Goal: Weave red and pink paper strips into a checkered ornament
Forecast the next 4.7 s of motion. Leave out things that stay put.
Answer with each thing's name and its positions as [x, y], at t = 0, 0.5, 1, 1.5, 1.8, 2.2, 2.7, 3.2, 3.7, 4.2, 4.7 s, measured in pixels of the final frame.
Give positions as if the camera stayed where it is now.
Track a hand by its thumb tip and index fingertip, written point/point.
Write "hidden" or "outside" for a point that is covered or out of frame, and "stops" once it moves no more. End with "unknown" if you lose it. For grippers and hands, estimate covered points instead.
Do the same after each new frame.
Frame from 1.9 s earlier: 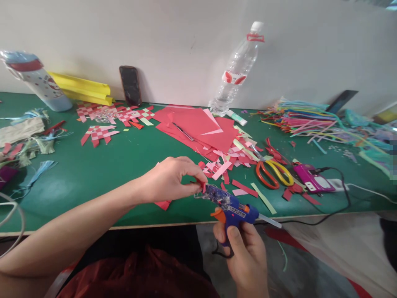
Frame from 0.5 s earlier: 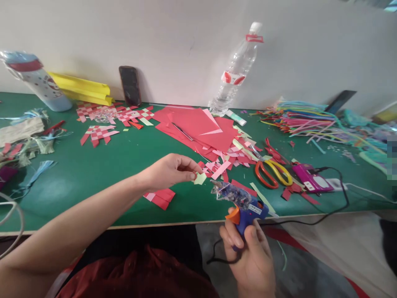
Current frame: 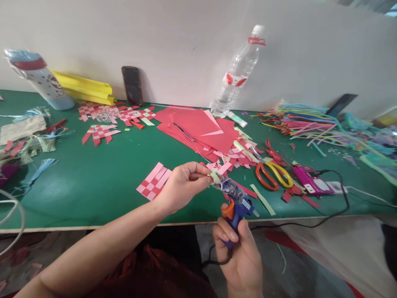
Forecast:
blue hot glue gun: [236, 201] [237, 203] [233, 206] [246, 204] [240, 201] [237, 199] [234, 199] stops
small light green paper scrap: [215, 177] [212, 180] [208, 182] [200, 169] [212, 179] [211, 179] [213, 178] [213, 178] [216, 176] [216, 175] [212, 178]
left hand: [214, 178]/[210, 176] [212, 181]/[212, 179] [212, 183]/[209, 184] [202, 171]/[200, 176] [215, 181]/[214, 184] [218, 182]/[215, 187] [218, 185]/[217, 185] [218, 181]/[217, 185] [220, 181]/[219, 186] [222, 180]/[217, 187] [221, 182]/[215, 189]
right hand: [243, 217]/[231, 210] [238, 218]/[231, 217] [234, 220]/[220, 213] [251, 220]/[237, 210] [246, 216]/[234, 212] [241, 215]/[229, 210] [237, 216]/[228, 210] [232, 217]/[222, 211] [236, 217]/[226, 214] [238, 218]/[230, 209] [238, 220]/[228, 210]

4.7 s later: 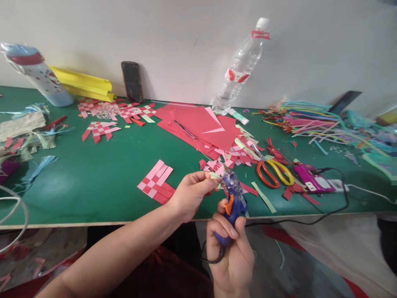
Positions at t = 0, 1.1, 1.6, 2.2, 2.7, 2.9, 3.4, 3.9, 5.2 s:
blue hot glue gun: [234, 195] [237, 195] [233, 195] [233, 195] [241, 197] [282, 202] [343, 245] [354, 251] [257, 209]
small light green paper scrap: [215, 175] [221, 175] [224, 182] [217, 179] [215, 179] [216, 178] [244, 189] [261, 175] hidden
left hand: [224, 179]/[217, 186] [225, 178]/[225, 183] [223, 181]/[221, 181] [223, 182]/[220, 187] [215, 177]/[214, 181] [215, 176]/[214, 180] [243, 186]/[227, 173] [253, 175]/[256, 168] [164, 138]/[160, 144]
right hand: [240, 217]/[230, 207] [240, 213]/[234, 198] [237, 210]/[229, 200] [233, 214]/[223, 206] [250, 219]/[241, 205] [287, 227]/[276, 210] [343, 264]/[335, 247] [356, 274]/[328, 250] [250, 225]/[242, 223]

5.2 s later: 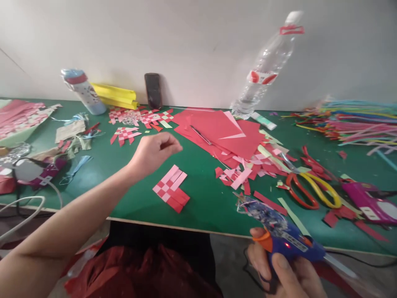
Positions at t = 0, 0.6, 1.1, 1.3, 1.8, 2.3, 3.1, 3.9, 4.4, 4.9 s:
blue hot glue gun: [282, 234] [220, 217] [217, 210] [218, 212] [221, 214] [218, 216] [215, 219] [191, 197] stops
left hand: [178, 146]/[174, 151] [166, 215]/[168, 193] [164, 198]/[170, 194] [163, 189]/[172, 190] [162, 195]/[167, 199] [166, 198]/[170, 195] [165, 190]/[165, 193] [160, 187]/[164, 191] stops
right hand: [272, 251]/[262, 246] [214, 231]/[208, 220] [210, 220]/[206, 213] [213, 220]/[208, 215] [214, 226]/[209, 217] [213, 226]/[209, 219] [209, 232]/[208, 240] [185, 208]/[190, 210] [184, 206]/[191, 209] [184, 204]/[191, 209]

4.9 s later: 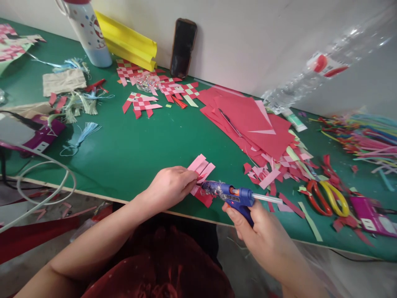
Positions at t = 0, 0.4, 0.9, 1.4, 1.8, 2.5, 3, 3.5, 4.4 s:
blue hot glue gun: [233, 196] [234, 196] [233, 197] [233, 195] [234, 196] [248, 198] [289, 195] [241, 177] [239, 181]
left hand: [194, 179]/[192, 185] [194, 179]/[192, 185] [193, 179]/[192, 185] [194, 179]/[193, 185] [193, 179]/[192, 185] [194, 180]/[193, 184] [198, 196]/[199, 191] [189, 187]/[195, 184] [187, 184]/[184, 170]
right hand: [229, 205]/[228, 207] [228, 206]/[229, 207] [229, 205]/[229, 208] [230, 206]/[230, 207] [230, 205]/[229, 205] [247, 206]/[238, 213] [273, 201]/[282, 185] [246, 191]/[239, 171] [199, 158]/[199, 151]

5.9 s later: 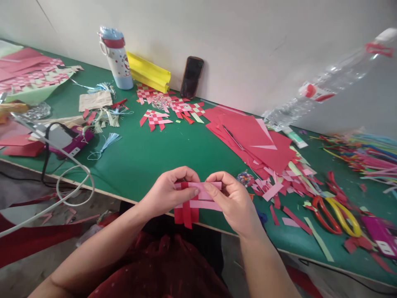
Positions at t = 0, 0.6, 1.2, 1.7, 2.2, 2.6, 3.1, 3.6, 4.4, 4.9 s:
blue hot glue gun: [247, 187] [247, 187] [247, 187] [247, 187] [241, 193] [245, 192] [231, 196] [220, 192] [220, 194] [235, 189]
left hand: [199, 190]/[197, 186] [189, 194]/[189, 187] [182, 195]/[183, 199] [184, 188]/[191, 181] [184, 188]/[189, 188] [185, 189]/[189, 190] [186, 192]/[186, 193] [184, 194]/[185, 196] [184, 193]/[185, 196] [184, 190]/[186, 190]
right hand: [205, 183]/[206, 184] [201, 184]/[202, 186] [204, 180]/[198, 178] [207, 187]/[203, 184] [245, 204]/[250, 189] [252, 202]/[253, 185] [229, 205]/[226, 193] [217, 199]/[215, 193] [217, 200]/[215, 192] [229, 196]/[227, 195]

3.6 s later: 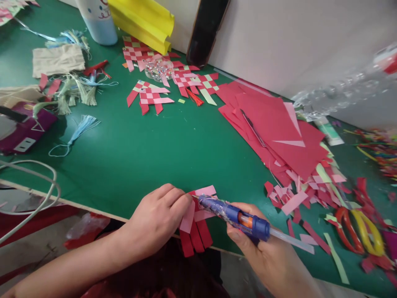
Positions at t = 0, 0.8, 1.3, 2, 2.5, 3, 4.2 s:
blue hot glue gun: [236, 216] [235, 218] [261, 218] [302, 210] [268, 202] [265, 206] [265, 206]
red and pink woven paper piece: [195, 216] [195, 217] [196, 216] [197, 217] [197, 218] [196, 222] [196, 234]
left hand: [185, 208]/[185, 208] [185, 206]/[185, 208] [184, 202]/[187, 202] [188, 207]/[190, 199] [188, 206]/[192, 201] [177, 222]/[181, 219] [179, 240]/[190, 228]
right hand: [231, 223]/[227, 210] [230, 225]/[226, 209] [251, 225]/[245, 218] [282, 215]/[321, 195] [264, 211]/[279, 187] [211, 231]/[200, 215] [215, 253]/[199, 244]

